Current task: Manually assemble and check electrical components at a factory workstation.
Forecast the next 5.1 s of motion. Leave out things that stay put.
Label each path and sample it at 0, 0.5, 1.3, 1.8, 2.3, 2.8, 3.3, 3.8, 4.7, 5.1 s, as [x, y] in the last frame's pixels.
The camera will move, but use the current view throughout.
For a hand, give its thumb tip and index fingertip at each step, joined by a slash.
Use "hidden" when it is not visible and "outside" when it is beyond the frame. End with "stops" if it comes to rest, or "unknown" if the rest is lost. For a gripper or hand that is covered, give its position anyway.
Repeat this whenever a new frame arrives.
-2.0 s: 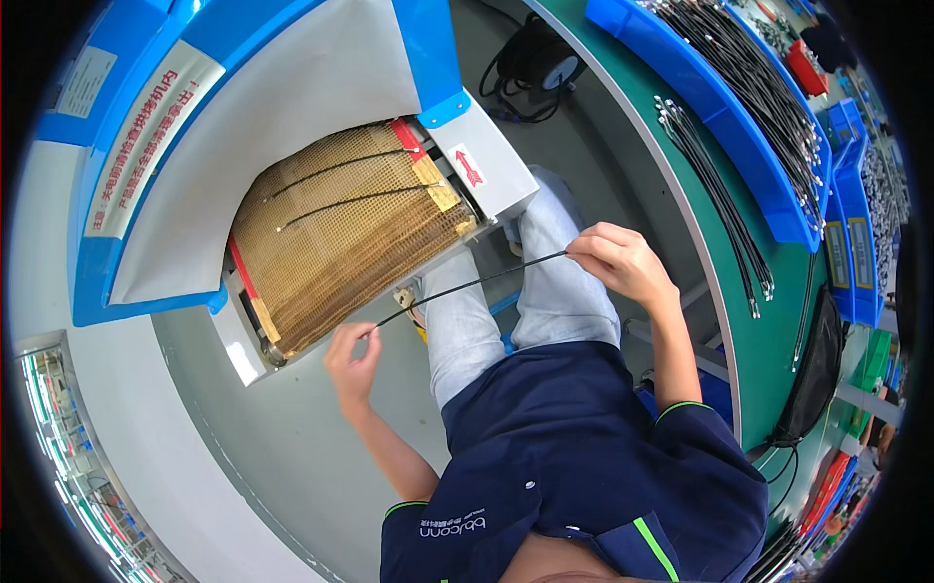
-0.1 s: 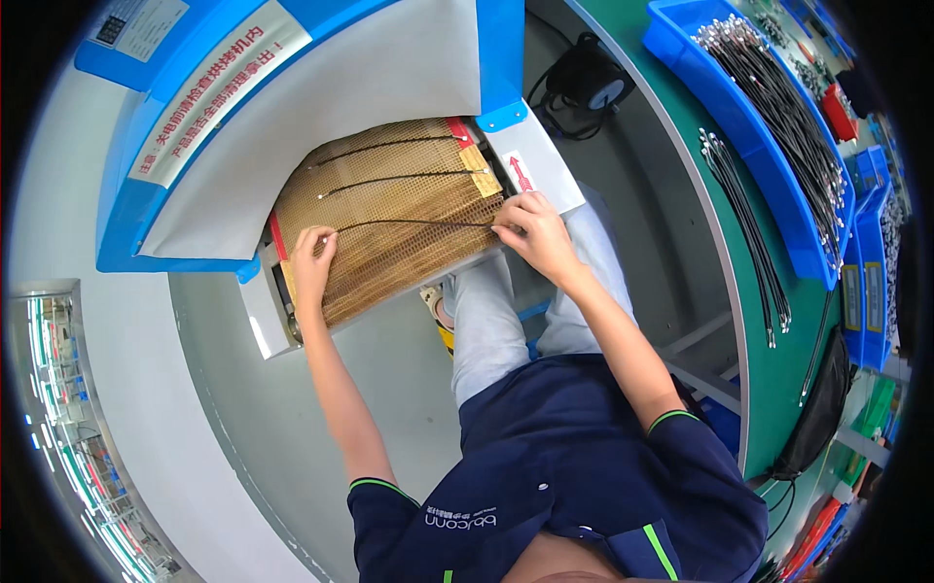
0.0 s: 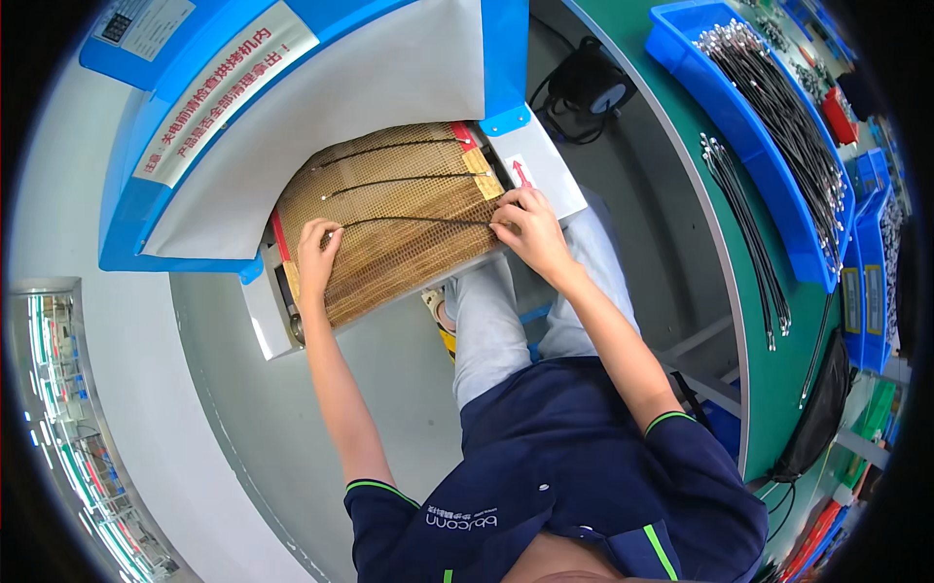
black cable with metal terminals: [410, 219] [432, 190] stops
black cable with metal terminals: hidden hidden hidden [583, 289] [546, 293] [568, 291] [572, 281] [582, 293] [564, 305] [553, 304]
left hand: [339, 230]/[334, 227] [346, 254]/[337, 240] [488, 322]/[492, 310] [479, 303]/[472, 280] [458, 318]/[458, 314] [476, 321]/[480, 320] [482, 313]/[486, 313] [522, 318]/[522, 308] [521, 328]/[515, 319] [519, 320]/[517, 309]
right hand: [499, 227]/[501, 221] [636, 212]/[640, 198] [792, 249]/[793, 246] [615, 298]/[612, 287] [620, 293]/[618, 284] [586, 298]/[580, 285] [601, 287]/[595, 279] [546, 315]/[537, 304] [540, 323]/[537, 314] [539, 320]/[535, 311]

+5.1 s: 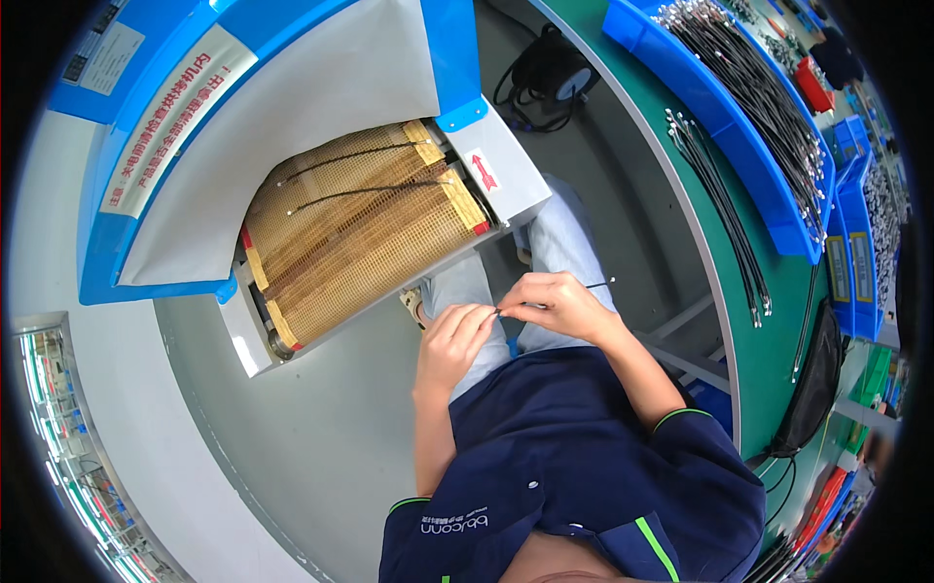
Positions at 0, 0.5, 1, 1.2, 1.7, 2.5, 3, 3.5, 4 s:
black cable with metal terminals: [522, 299] [528, 295] [491, 271] [489, 272] [485, 275] [443, 277] [379, 225] [378, 208] [378, 208]
left hand: [489, 318]/[486, 307] [481, 320]/[479, 312] [393, 325]/[389, 320] [388, 326]/[384, 321] [381, 333]/[378, 329] [358, 321]/[353, 317] [312, 246]/[308, 243] [341, 287]/[333, 271] [443, 319]/[445, 306]
right hand: [510, 316]/[504, 307] [512, 311]/[509, 301] [581, 268]/[580, 257] [580, 262]/[577, 252] [574, 258]/[574, 256] [544, 262]/[546, 259] [466, 230]/[471, 222] [695, 187]/[698, 174] [742, 221]/[747, 221]

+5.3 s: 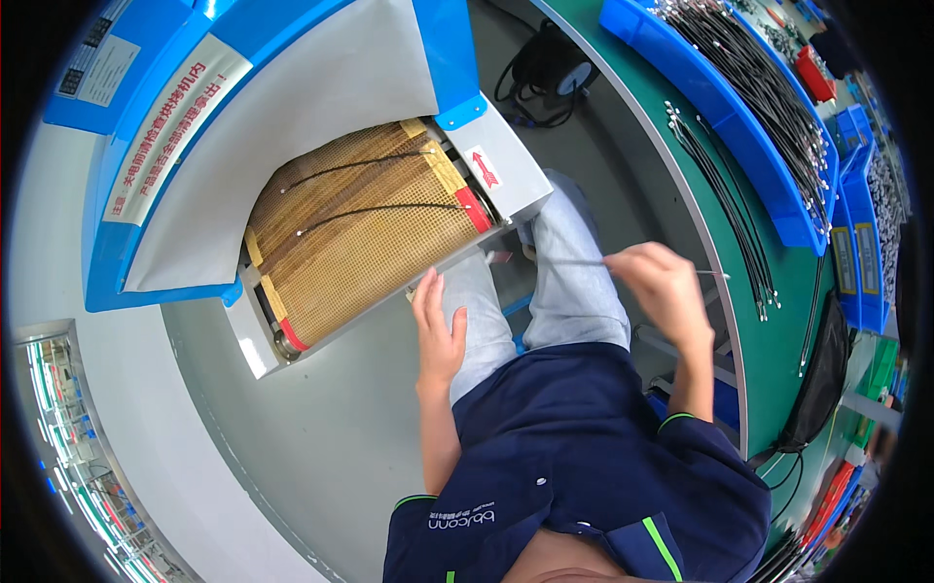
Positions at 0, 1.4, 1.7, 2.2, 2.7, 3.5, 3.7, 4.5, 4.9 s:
black cable with metal terminals: [601, 262] [554, 287] [535, 292] [539, 298] [535, 298] [500, 293] [481, 287] [458, 291] [458, 291]
left hand: [456, 301]/[447, 277] [472, 325]/[476, 320] [489, 324]/[492, 320] [489, 322]/[487, 313] [486, 321]/[483, 314] [486, 298]/[483, 287] [450, 300]/[449, 291] [419, 308]/[418, 300] [421, 309]/[422, 302]
right hand: [625, 272]/[616, 263] [550, 300]/[544, 291] [514, 317]/[506, 309] [507, 319]/[507, 310] [513, 315]/[510, 306] [509, 297]/[507, 288] [535, 281]/[537, 273] [549, 275]/[547, 268] [549, 274]/[549, 266]

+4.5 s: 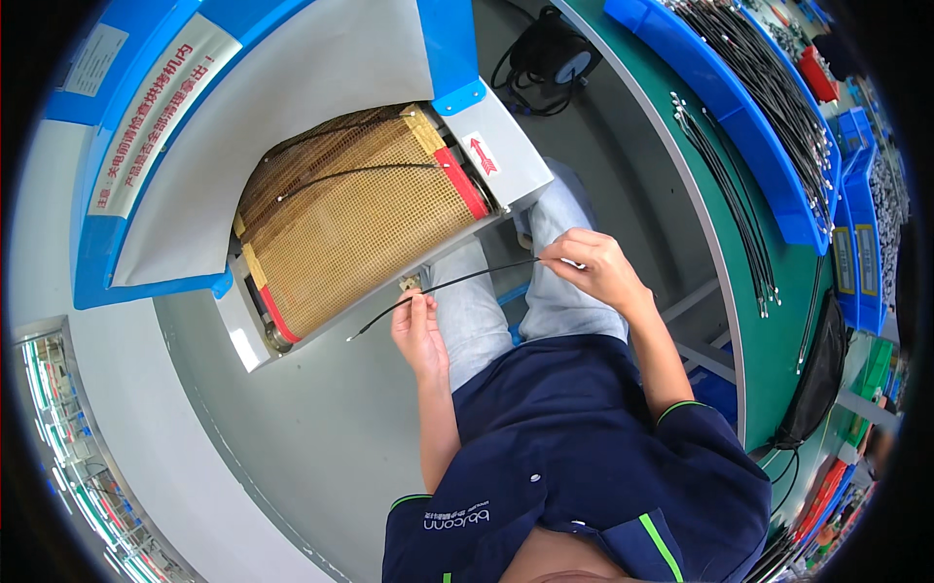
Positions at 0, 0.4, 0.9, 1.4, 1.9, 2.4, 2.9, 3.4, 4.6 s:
black cable with metal terminals: [455, 281] [455, 280] [444, 282] [377, 263] [358, 215] [379, 193] stops
black cable with metal terminals: hidden hidden hidden hidden hidden [744, 188] [752, 200] [558, 264] [551, 281]
left hand: [415, 298]/[414, 290] [417, 299]/[417, 292] [414, 296]/[414, 286] [402, 279]/[397, 264] [441, 293]/[437, 282] [453, 302]/[449, 292] [447, 298]/[445, 288] [458, 295]/[460, 286] [492, 308]/[488, 299]
right hand: [549, 266]/[548, 258] [549, 265]/[549, 257] [537, 269]/[540, 251] [471, 239]/[472, 233] [436, 208]/[440, 199] [739, 194]/[745, 184] [759, 211]/[761, 209] [572, 275]/[562, 262] [512, 308]/[514, 296]

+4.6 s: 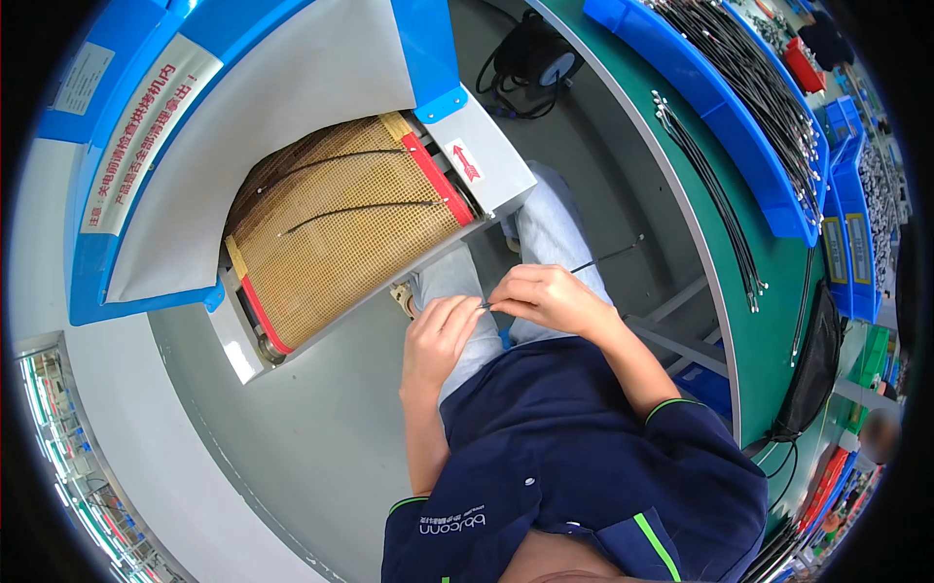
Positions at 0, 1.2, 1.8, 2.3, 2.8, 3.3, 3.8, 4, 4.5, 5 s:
black cable with metal terminals: [537, 284] [509, 268] [445, 284] [441, 286] [438, 289] [437, 289] [402, 290] [363, 273] [339, 240] [351, 221]
left hand: [479, 313]/[474, 305] [423, 297]/[410, 283] [424, 297]/[423, 287] [413, 301]/[414, 292] unknown
right hand: [499, 313]/[500, 300] [541, 272]/[536, 261] [530, 272]/[530, 263] [532, 270]/[532, 262] [531, 269]/[534, 261] [535, 277]/[539, 266] [490, 271]/[492, 260] [464, 253]/[467, 245] [420, 227]/[422, 218] [730, 177]/[735, 165]

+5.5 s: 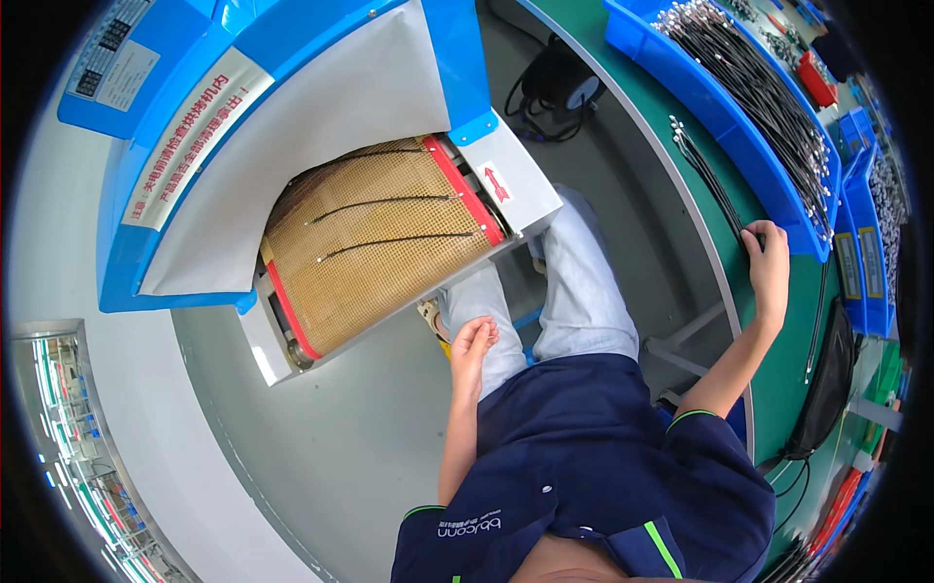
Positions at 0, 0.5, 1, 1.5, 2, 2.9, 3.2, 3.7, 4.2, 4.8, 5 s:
black cable with metal terminals: [738, 223] [768, 207] [558, 294] [561, 303] [553, 309] [559, 307] [542, 305] [521, 307] [484, 301] [475, 302] [472, 304]
left hand: [485, 324]/[490, 318] [482, 321]/[487, 314] [469, 321]/[464, 306] [506, 332]/[503, 324] [507, 337]/[503, 326] [501, 334]/[499, 329] [480, 329]/[479, 324] [495, 317]/[491, 302] [442, 317]/[442, 309] [428, 324]/[428, 314] [427, 325]/[428, 316]
right hand: [750, 229]/[755, 227] [772, 220]/[771, 210] [578, 300]/[572, 291] [530, 328]/[523, 318] [521, 334]/[517, 325] [528, 327]/[528, 319] [539, 315]/[539, 306] [522, 315]/[524, 305] [558, 299]/[554, 288] [559, 287]/[558, 278] [558, 290]/[560, 280]

